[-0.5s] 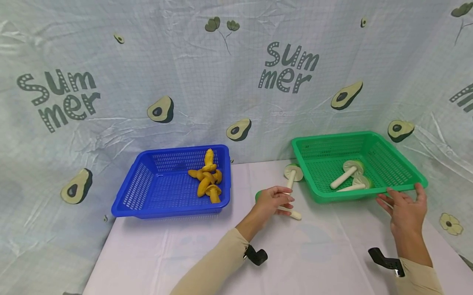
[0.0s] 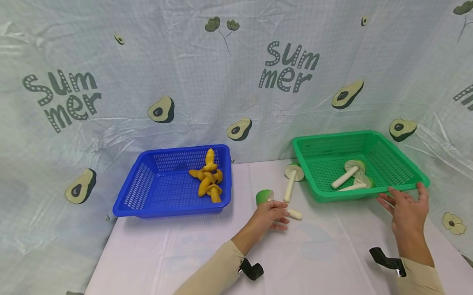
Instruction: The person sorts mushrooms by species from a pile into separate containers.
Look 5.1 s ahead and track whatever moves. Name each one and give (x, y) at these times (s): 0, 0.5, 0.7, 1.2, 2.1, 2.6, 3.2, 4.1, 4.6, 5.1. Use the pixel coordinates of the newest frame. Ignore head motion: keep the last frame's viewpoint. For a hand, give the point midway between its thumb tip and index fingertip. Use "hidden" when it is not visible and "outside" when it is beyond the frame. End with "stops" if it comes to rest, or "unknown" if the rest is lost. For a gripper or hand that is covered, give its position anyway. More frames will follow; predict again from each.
green-capped mushroom with white stem: (273, 202) (273, 202) (274, 208) (269, 211) (268, 207) (268, 198) (272, 188) (280, 173) (287, 166) (294, 161)
left hand: (284, 208) (279, 210) (277, 211) (269, 215) (267, 209) (268, 200) (271, 189) (280, 173) (286, 168) (293, 163)

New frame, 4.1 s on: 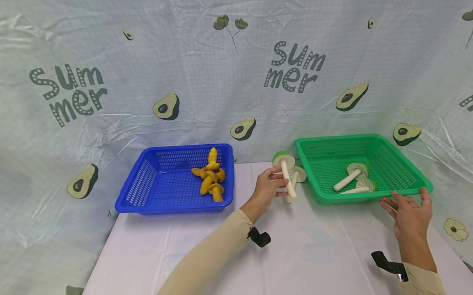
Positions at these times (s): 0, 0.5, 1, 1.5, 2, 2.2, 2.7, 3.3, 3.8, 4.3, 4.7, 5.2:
green-capped mushroom with white stem: (285, 172) (291, 166) (298, 162) (304, 160) (310, 157) (311, 157) (314, 155) (336, 177) stops
left hand: (283, 174) (289, 168) (296, 164) (303, 161) (308, 158) (309, 158) (312, 157) (296, 163) (286, 168) (281, 175) (281, 181) (285, 184)

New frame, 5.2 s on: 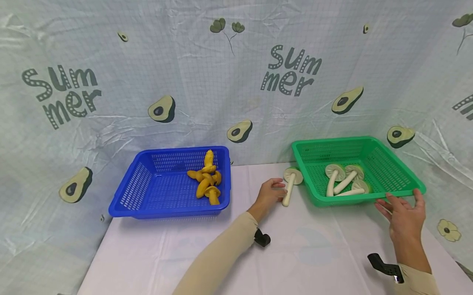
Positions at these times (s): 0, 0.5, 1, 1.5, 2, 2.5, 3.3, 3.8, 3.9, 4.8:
green-capped mushroom with white stem: (290, 184) (293, 188) (291, 189) (289, 189) (286, 186) (285, 179) (288, 171) (296, 167) (299, 166) (312, 164)
left hand: (282, 186) (285, 191) (284, 192) (281, 191) (279, 187) (279, 180) (282, 172) (289, 167) (291, 166) (301, 163)

